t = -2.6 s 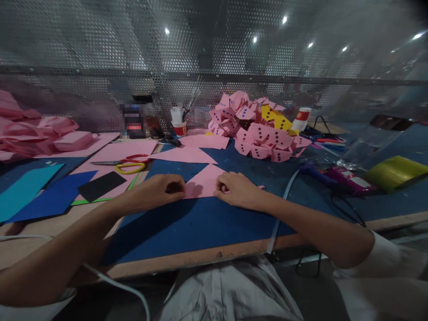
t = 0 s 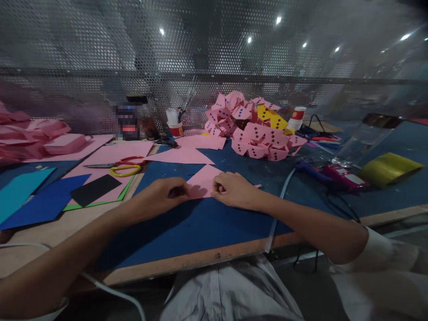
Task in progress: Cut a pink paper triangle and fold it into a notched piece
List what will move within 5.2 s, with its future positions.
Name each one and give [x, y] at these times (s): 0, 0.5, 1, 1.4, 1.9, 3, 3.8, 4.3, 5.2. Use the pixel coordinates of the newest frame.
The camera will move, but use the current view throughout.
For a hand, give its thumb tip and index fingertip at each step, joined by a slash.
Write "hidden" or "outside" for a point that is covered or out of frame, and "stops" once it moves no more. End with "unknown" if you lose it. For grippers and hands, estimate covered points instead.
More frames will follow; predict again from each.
left hand: [188, 196]/[187, 196] [196, 197]/[193, 198] stops
right hand: [215, 192]/[217, 194] [218, 193]/[218, 194] [225, 193]/[225, 193] [230, 193]/[230, 193] [237, 191]/[236, 191] [250, 190]/[249, 189] [256, 189]/[255, 189] [258, 190]/[258, 189] [229, 192]/[229, 189]

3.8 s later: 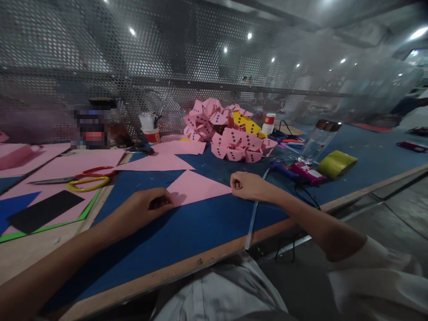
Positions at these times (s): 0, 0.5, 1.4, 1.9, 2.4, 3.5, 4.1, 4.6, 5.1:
left hand: [175, 205]/[171, 206] [176, 204]/[171, 206] [175, 204]/[172, 205] [171, 204]/[171, 208] [173, 206]/[169, 209] [164, 207]/[158, 208] [158, 208]/[152, 209] [184, 198]/[181, 202] [182, 200]/[181, 203]
right hand: [236, 190]/[235, 191] [237, 191]/[237, 190] [210, 195]/[210, 193] [200, 199]/[201, 198] [199, 201]/[204, 200] [200, 199]/[204, 197] [200, 199]/[205, 197] [200, 199]/[203, 196] [194, 198]/[196, 199]

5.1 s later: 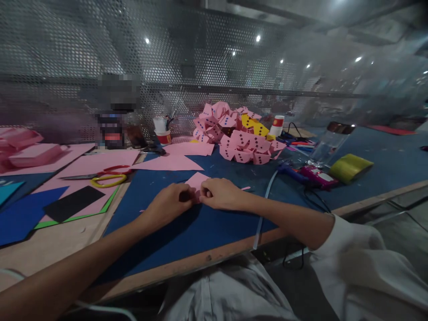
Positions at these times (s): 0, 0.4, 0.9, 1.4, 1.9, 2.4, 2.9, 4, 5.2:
right hand: [203, 197]/[205, 198] [202, 198]/[203, 197] [203, 198]/[204, 197] [203, 199]/[204, 197] [204, 199]/[205, 198] [209, 198]/[209, 198] [212, 198]/[211, 198] [226, 197]/[226, 196] [233, 195]/[232, 194]

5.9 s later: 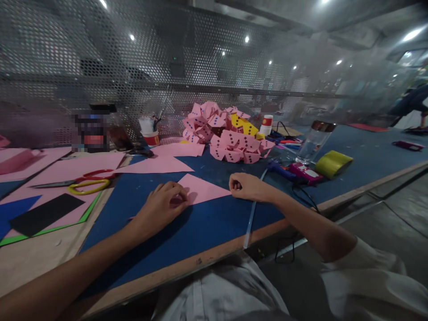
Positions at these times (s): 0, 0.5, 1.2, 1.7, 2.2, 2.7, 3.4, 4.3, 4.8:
left hand: [191, 200]/[187, 201] [191, 200]/[187, 202] [183, 203]/[186, 200] [181, 204]/[184, 202] [177, 206]/[181, 204] [176, 206]/[178, 204] [173, 206]/[173, 206] [170, 207]/[170, 208] [166, 207]/[165, 209]
right hand: [236, 193]/[233, 192] [239, 186]/[233, 186] [196, 201]/[196, 201] stops

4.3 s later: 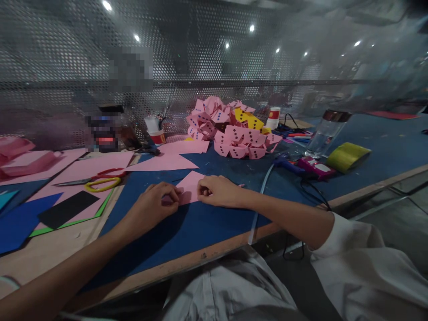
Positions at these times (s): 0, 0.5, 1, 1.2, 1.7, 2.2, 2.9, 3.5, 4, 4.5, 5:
left hand: [176, 203]/[176, 204] [172, 203]/[171, 205] [171, 203]/[169, 205] [167, 204]/[164, 206] [174, 202]/[168, 204] [169, 205]/[165, 206] [163, 206]/[158, 208] [160, 208]/[157, 207] [160, 208]/[156, 208] [156, 208]/[153, 209] [151, 209]/[149, 210]

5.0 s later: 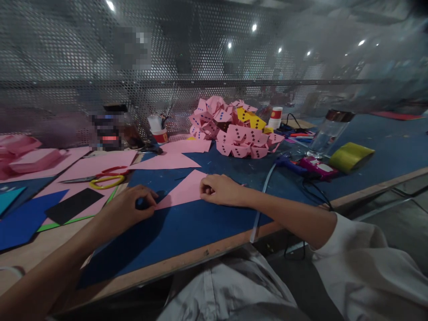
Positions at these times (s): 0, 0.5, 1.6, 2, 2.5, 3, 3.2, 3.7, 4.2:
left hand: [154, 207]/[152, 208] [149, 208]/[147, 209] [163, 204]/[157, 205] [153, 205]/[157, 205] [153, 204]/[157, 206] [180, 204]/[184, 204] [180, 203]/[186, 201] [174, 208]/[185, 203] [177, 202]/[182, 203]
right hand: [204, 196]/[204, 196] [204, 196]/[204, 196] [204, 195]/[204, 196] [207, 197]/[203, 196] [220, 194]/[209, 195] [221, 184]/[213, 187] [212, 191]/[211, 190] [208, 196]/[210, 197] [203, 198]/[205, 197]

